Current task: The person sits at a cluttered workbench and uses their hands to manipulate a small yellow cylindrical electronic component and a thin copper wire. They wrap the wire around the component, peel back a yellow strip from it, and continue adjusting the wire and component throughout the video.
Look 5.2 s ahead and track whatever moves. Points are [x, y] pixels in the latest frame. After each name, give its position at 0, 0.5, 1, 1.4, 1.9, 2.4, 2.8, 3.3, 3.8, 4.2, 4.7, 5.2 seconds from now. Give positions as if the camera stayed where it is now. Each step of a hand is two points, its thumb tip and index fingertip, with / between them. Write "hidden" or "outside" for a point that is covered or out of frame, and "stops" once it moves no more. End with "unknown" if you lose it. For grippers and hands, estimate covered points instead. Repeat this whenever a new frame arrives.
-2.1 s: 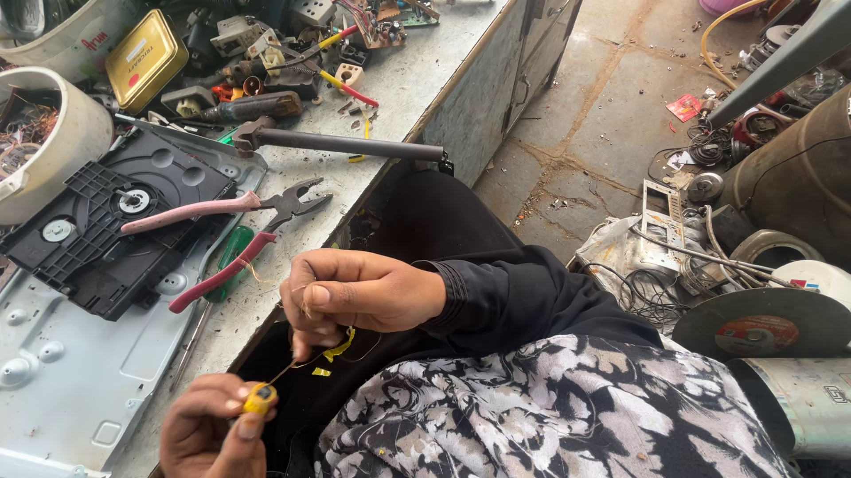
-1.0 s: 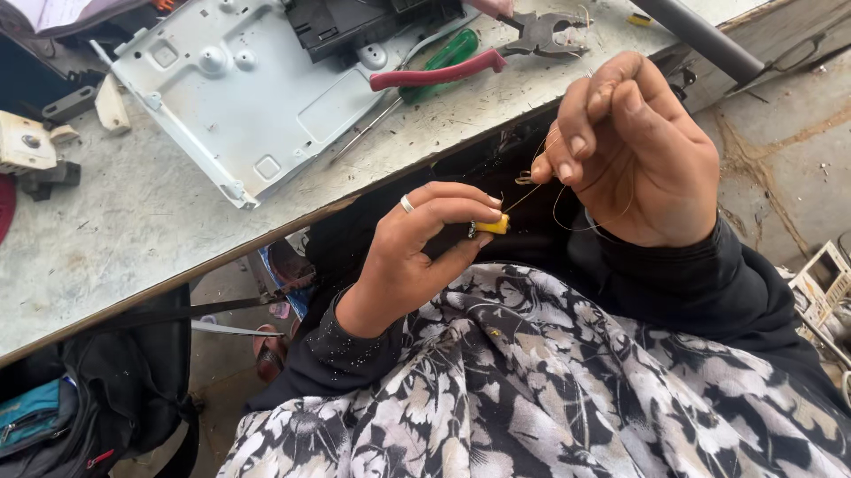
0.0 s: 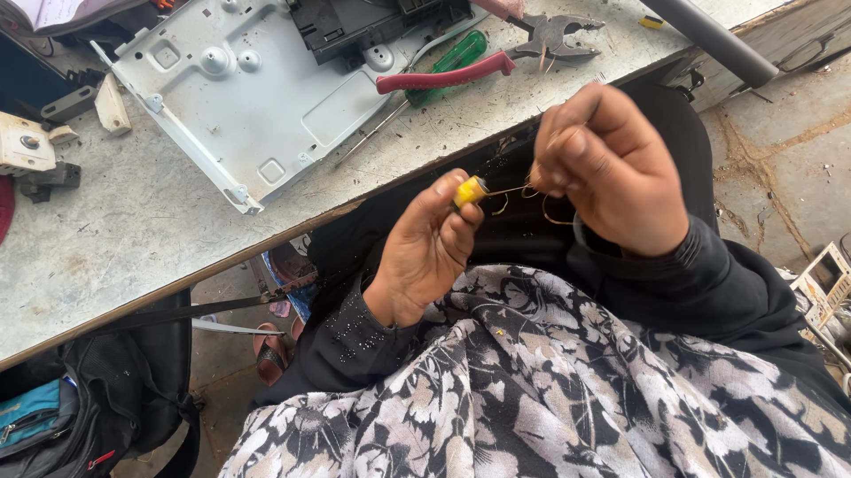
small yellow cylindrical component: [469, 193] [519, 234] [499, 242] [488, 228] [469, 222] [465, 232] [468, 229] [477, 225] [474, 227] [473, 230] [471, 234] [477, 223]
thin copper wire: [537, 194] [560, 194] [547, 167] [533, 153] [525, 153] [515, 220] [507, 208] [526, 213] [519, 209] [517, 212] [508, 213] [504, 210]
left hand: [449, 182]/[460, 181] [509, 254]/[500, 242] [492, 255]/[498, 256] [479, 247]/[493, 240] [465, 235]/[469, 210] [457, 255]/[451, 248] [464, 253]/[454, 262] [472, 249]/[454, 228] [476, 259]/[453, 222] [477, 264]/[454, 226] [481, 266]/[455, 230] [479, 247]/[463, 238]
right hand: [576, 134]/[568, 154] [628, 105]/[614, 136] [568, 130]/[588, 110] [520, 233]/[513, 213] [487, 228]/[490, 205] [487, 246]/[491, 211] [486, 252]/[479, 208] [487, 235]/[507, 199] [495, 239]/[495, 194] [493, 240]/[470, 189] [488, 247]/[482, 225] [499, 249]/[470, 212]

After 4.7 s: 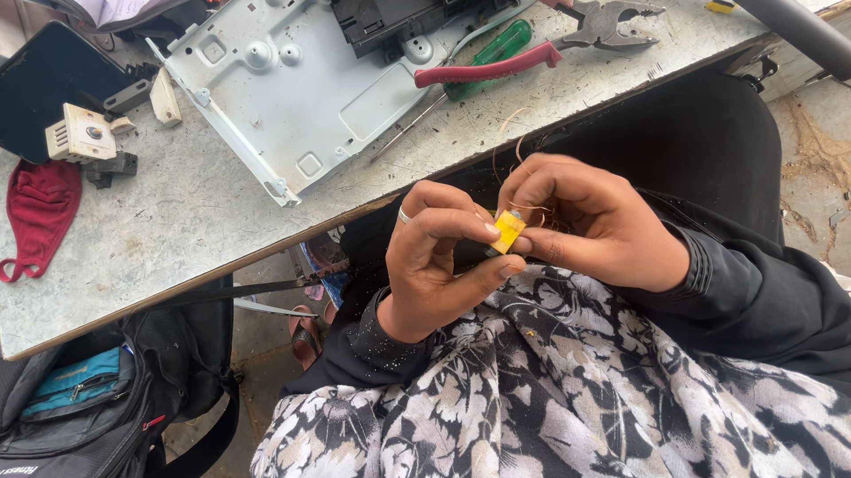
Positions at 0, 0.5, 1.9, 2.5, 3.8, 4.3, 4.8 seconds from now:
small yellow cylindrical component: [505, 232] [512, 222] [516, 215] [512, 214] [452, 180] [475, 201] [491, 206]
thin copper wire: [545, 212] [541, 210] [542, 152] [537, 155] [535, 187] [534, 185] [559, 208]
left hand: [514, 266]/[489, 228] [513, 247]/[497, 237] [523, 248]/[511, 219] [520, 242]/[507, 213] [439, 198]/[433, 184] [498, 225]/[463, 189] [509, 221]/[486, 198]
right hand: [522, 246]/[517, 224] [534, 250]/[506, 210] [527, 225]/[535, 203] [525, 223]/[536, 204] [568, 132]/[563, 151] [547, 195]/[546, 188] [516, 213]/[517, 187]

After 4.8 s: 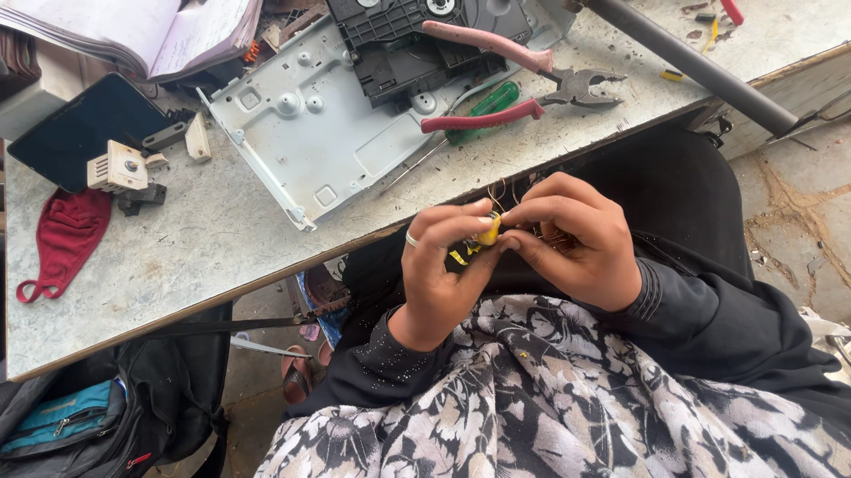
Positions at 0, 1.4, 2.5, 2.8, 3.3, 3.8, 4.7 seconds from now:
small yellow cylindrical component: [488, 231] [499, 216] [492, 240] [481, 240] [450, 214] [505, 246] [496, 223]
thin copper wire: [545, 234] [545, 211] [554, 203] [613, 187] [522, 212] [573, 248] [531, 241]
left hand: [504, 245]/[484, 222] [514, 237]/[500, 191] [471, 227]/[496, 191] [460, 226]/[491, 196] [429, 206]/[458, 190] [492, 226]/[511, 222] [479, 225]/[484, 177]
right hand: [509, 238]/[510, 215] [522, 220]/[523, 212] [570, 163]/[557, 154] [628, 135]/[650, 84] [534, 245]/[522, 231] [609, 141]/[592, 179] [497, 257]/[512, 207]

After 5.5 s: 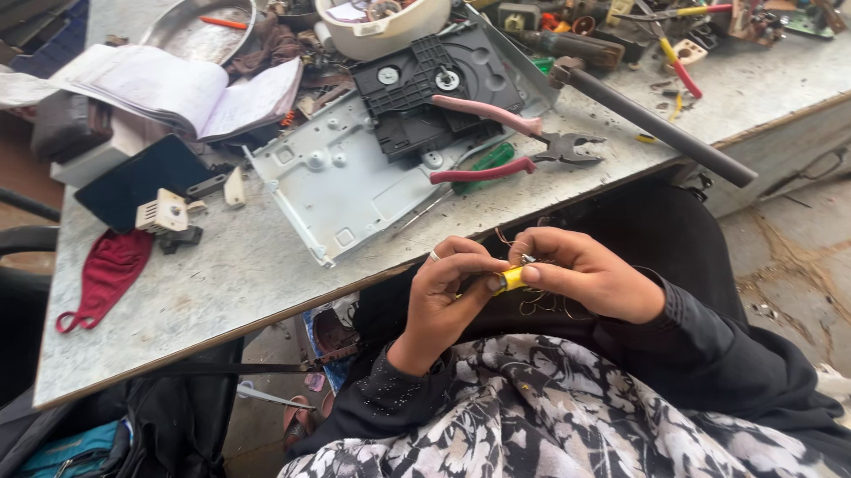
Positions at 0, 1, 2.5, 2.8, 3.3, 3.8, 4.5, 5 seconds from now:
small yellow cylindrical component: [513, 276] [510, 283] [533, 240] [509, 261] [481, 269] [486, 280] [492, 274] [498, 270]
thin copper wire: [540, 300] [540, 267] [556, 260] [534, 270] [526, 274] [526, 271] [533, 267] [541, 267]
left hand: [497, 283]/[500, 267] [493, 273]/[487, 262] [488, 289]/[480, 279] [493, 294]/[480, 251] [469, 278]/[472, 255] [480, 285]/[479, 268] [497, 292]/[488, 258] [495, 285]/[483, 252]
right hand: [525, 274]/[514, 273] [525, 275]/[511, 263] [541, 251]/[537, 229] [520, 278]/[515, 249] [508, 287]/[496, 252] [504, 297]/[502, 271] [514, 279]/[505, 258] [519, 278]/[514, 258]

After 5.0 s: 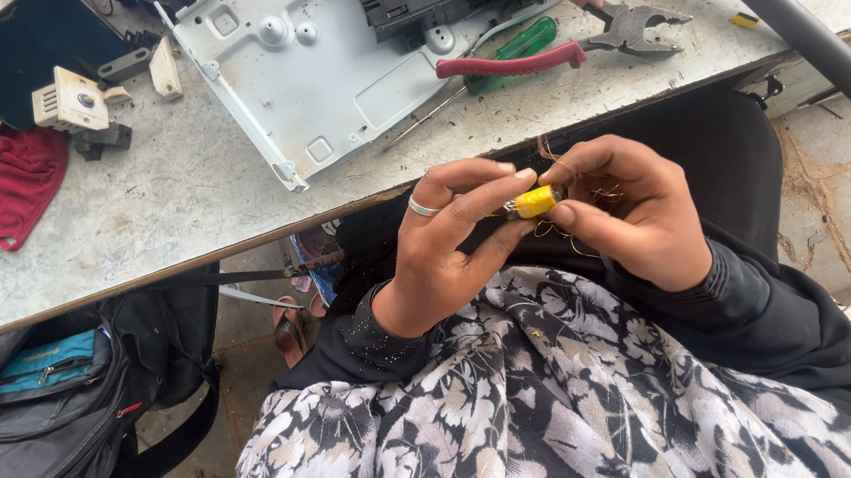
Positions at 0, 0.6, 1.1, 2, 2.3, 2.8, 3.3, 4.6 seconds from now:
small yellow cylindrical component: [535, 202] [533, 219] [522, 216] [524, 210] [515, 201] [521, 226] [522, 246] [518, 257]
thin copper wire: [592, 199] [591, 204] [582, 226] [589, 204] [575, 215] [589, 224] [592, 236] [584, 256]
left hand: [529, 223]/[523, 180] [523, 247]/[511, 197] [530, 247]/[520, 189] [519, 228]/[520, 179] [506, 218]/[506, 168] [525, 248]/[522, 198] [521, 260]/[523, 223] [518, 266]/[504, 236]
right hand: [558, 212]/[554, 183] [556, 221]/[549, 193] [545, 219]/[545, 193] [544, 207]/[542, 189] [527, 237]/[540, 180] [549, 242]/[553, 224] [546, 253]/[555, 236] [547, 270]/[555, 249]

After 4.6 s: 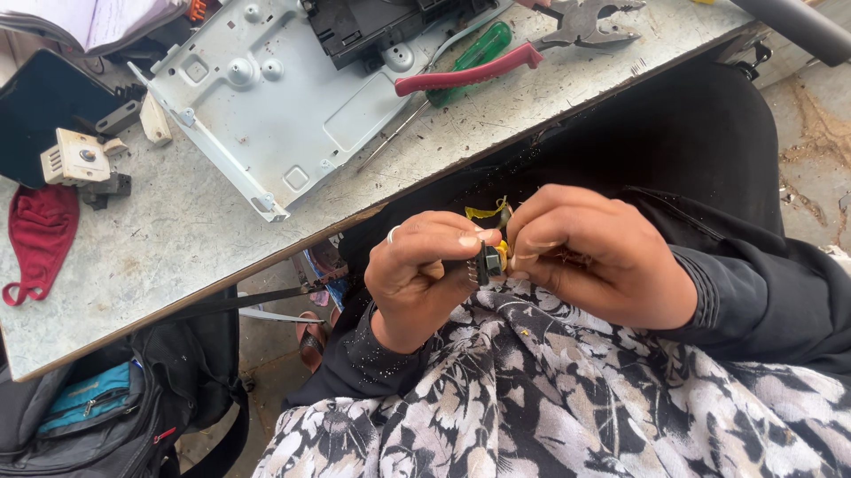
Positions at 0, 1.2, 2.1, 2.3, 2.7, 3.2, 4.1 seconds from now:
small yellow cylindrical component: [488, 262] [482, 241] [501, 245] [498, 236] [476, 220] [465, 226] [484, 189]
thin copper wire: [552, 255] [550, 239] [546, 245] [548, 248] [536, 226] [528, 232] [535, 225]
left hand: [493, 270]/[470, 244] [483, 254]/[462, 217] [509, 251]/[493, 228] [504, 247]/[483, 219] [487, 239]/[460, 200] [484, 232]/[452, 171] [483, 206]/[482, 162]
right hand: [519, 271]/[521, 252] [518, 245]/[513, 217] [534, 246]/[530, 222] [530, 248]/[524, 227] [505, 258]/[509, 205] [504, 245]/[509, 222] [516, 244]/[520, 231]

